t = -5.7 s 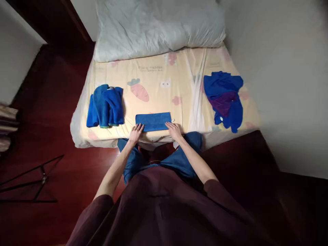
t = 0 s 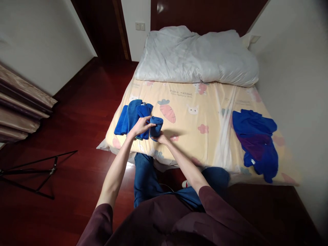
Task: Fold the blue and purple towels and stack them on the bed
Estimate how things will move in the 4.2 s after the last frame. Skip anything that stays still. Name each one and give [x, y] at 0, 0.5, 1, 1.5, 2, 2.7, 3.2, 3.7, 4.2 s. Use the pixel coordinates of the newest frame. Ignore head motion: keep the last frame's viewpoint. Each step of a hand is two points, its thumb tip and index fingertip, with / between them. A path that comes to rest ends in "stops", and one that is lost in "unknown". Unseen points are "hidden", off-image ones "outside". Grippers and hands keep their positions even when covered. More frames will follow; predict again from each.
teal-blue towel: [156, 126] [155, 126] [153, 123] [155, 118] stops
long royal-blue towel: [253, 126] [253, 126] [253, 126] [253, 126] [253, 126] [253, 126] [259, 119] [260, 124] [205, 150]
left hand: [157, 124]/[154, 124] [155, 124]/[153, 123] [153, 129]/[143, 110] [156, 152]/[159, 150] [158, 136]/[164, 136] [150, 132]/[152, 131] unknown

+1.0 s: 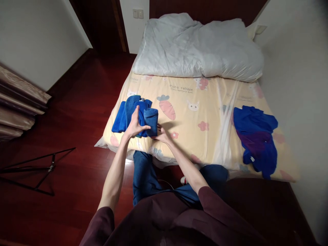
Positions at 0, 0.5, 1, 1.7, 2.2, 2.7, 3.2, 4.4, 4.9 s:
teal-blue towel: [151, 121] [153, 114] stops
long royal-blue towel: [254, 122] [254, 122] [254, 122] [254, 122] [261, 116] [262, 122] [204, 148] [182, 161] [202, 151]
left hand: [151, 128]/[141, 107] [155, 150]/[158, 148] [157, 133]/[163, 133] [148, 129]/[151, 128] unknown

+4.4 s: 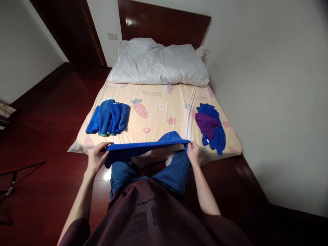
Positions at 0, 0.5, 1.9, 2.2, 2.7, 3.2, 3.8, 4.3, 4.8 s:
long royal-blue towel: [148, 146] [156, 132] [169, 107] [168, 105] [163, 133] stops
left hand: [112, 146]/[113, 144] [98, 110]/[94, 109] [120, 88]/[120, 90] [121, 107]/[122, 105] [127, 144]/[129, 144] [130, 128]/[132, 124] [125, 127]/[128, 122] [128, 120]/[130, 114] [133, 117]/[134, 116]
right hand: [190, 143]/[187, 142] [210, 129]/[210, 130] [227, 105]/[228, 104] [220, 117]/[218, 114] [198, 148]/[196, 147] [199, 152]/[196, 148] [204, 145]/[203, 141] [208, 134]/[207, 129] [194, 124]/[194, 123]

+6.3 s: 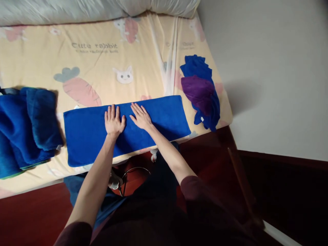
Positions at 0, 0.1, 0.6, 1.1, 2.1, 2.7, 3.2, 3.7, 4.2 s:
long royal-blue towel: [128, 130] [128, 129] [135, 124] [136, 125] [133, 127] [132, 127] [133, 131] stops
left hand: [124, 117]/[118, 106] [115, 116]/[107, 106] [88, 112]/[80, 108] [106, 113]/[96, 106] [95, 147]/[85, 137] [83, 153]/[72, 144] [88, 188]/[80, 179] [89, 186]/[83, 177] [89, 186]/[82, 176]
right hand: [133, 115]/[131, 105] [144, 112]/[144, 102] [174, 103]/[177, 97] [160, 104]/[165, 97] [169, 126]/[170, 116] [179, 124]/[182, 115] [177, 159]/[177, 149] [159, 165]/[160, 156] [139, 158]/[141, 148]

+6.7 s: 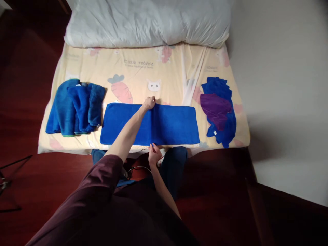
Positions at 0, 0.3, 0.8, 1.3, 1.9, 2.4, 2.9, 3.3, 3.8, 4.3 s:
long royal-blue towel: [152, 125] [153, 124] [158, 118] [158, 92] [146, 137] [140, 119] [134, 97] [137, 117] [138, 124] [140, 125]
left hand: [154, 102]/[155, 101] [155, 99]/[157, 97] [140, 64]/[140, 65] outside outside/[27, 103] [75, 82]/[75, 76] [94, 109]/[95, 103] [113, 135]/[113, 134] [116, 142]/[114, 142] [121, 105]/[120, 106]
right hand: [152, 143]/[151, 143] [153, 146]/[154, 144] [191, 137]/[194, 130] [289, 61]/[278, 56] [251, 160]/[249, 135] [192, 91]/[198, 89] [168, 114]/[171, 110] [153, 137]/[156, 138] [157, 142]/[158, 141] [154, 111]/[157, 115]

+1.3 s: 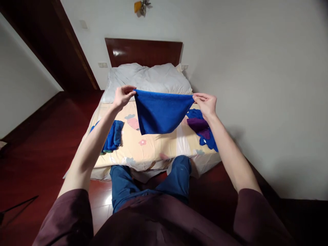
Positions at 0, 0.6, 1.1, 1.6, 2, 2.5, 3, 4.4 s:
long royal-blue towel: [162, 111] [160, 127] [153, 128] [148, 120] [148, 137] [149, 142] stops
left hand: [139, 92]/[135, 89] [130, 114]/[129, 111] [132, 110]/[129, 109] [128, 126]/[128, 124] [132, 149]/[131, 150] [135, 154]/[133, 155] [136, 130]/[135, 132] [139, 127]/[139, 124]
right hand: [192, 95]/[193, 95] [193, 117]/[195, 115] [176, 109]/[179, 109] [169, 126]/[170, 124] [161, 149]/[163, 150] [165, 152]/[165, 153] [159, 132]/[161, 135] [157, 126]/[157, 124]

